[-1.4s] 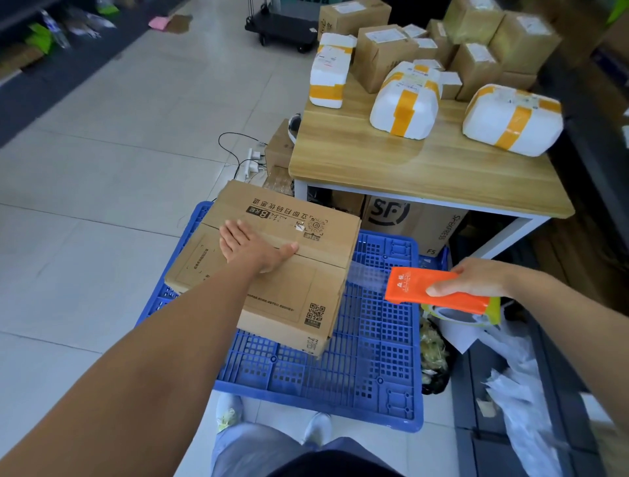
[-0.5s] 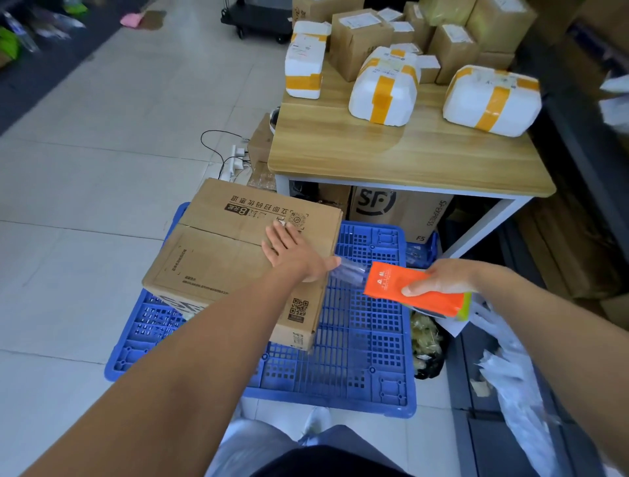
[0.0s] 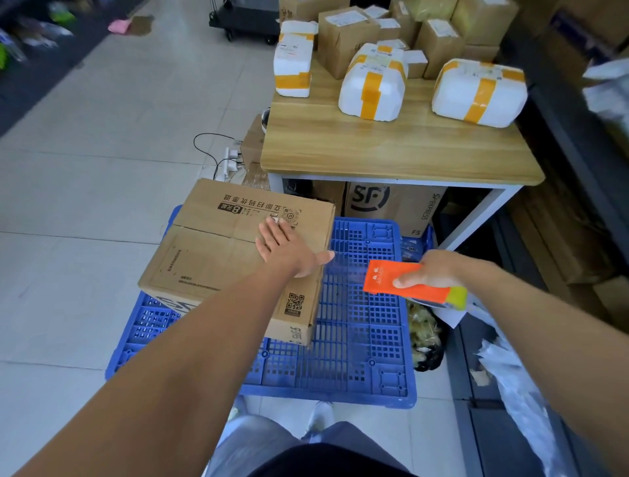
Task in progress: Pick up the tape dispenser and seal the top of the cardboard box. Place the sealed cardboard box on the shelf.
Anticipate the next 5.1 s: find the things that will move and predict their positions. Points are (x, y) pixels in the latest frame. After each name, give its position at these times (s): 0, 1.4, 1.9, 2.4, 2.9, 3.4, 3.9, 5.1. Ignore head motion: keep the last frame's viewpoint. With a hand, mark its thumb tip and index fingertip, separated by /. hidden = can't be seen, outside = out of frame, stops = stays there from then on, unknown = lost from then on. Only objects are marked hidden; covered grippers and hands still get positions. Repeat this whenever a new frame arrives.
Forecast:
brown SF Express cardboard box: (241, 258) (239, 262) (243, 265) (242, 262) (246, 259) (232, 261) (221, 228) (180, 195)
orange tape dispenser: (413, 284) (341, 342) (335, 345) stops
left hand: (334, 253)/(279, 220) (264, 236)/(262, 218) (203, 223)/(204, 211) (190, 219)/(189, 231) (193, 221)/(188, 233) (178, 224)/(170, 236) (150, 203)/(140, 203) outside/(104, 54)
right hand: (388, 282)/(416, 279) (352, 315)/(345, 319) (300, 230)/(327, 245) (294, 242)/(309, 259) (295, 242)/(316, 258) (286, 246)/(306, 257) (282, 205)/(325, 222) (360, 93)/(343, 183)

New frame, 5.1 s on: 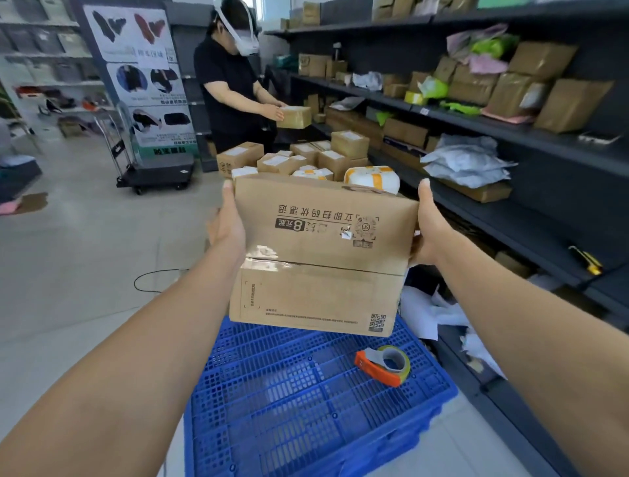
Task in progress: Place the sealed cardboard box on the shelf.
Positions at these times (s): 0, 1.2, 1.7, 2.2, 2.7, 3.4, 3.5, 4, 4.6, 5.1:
brown SF Express cardboard box: (322, 254) (546, 194) outside outside outside outside outside outside outside outside
left hand: (215, 182)/(230, 203) (433, 224)/(442, 212) outside outside outside outside outside outside outside outside
right hand: (421, 179)/(399, 220) outside outside unknown

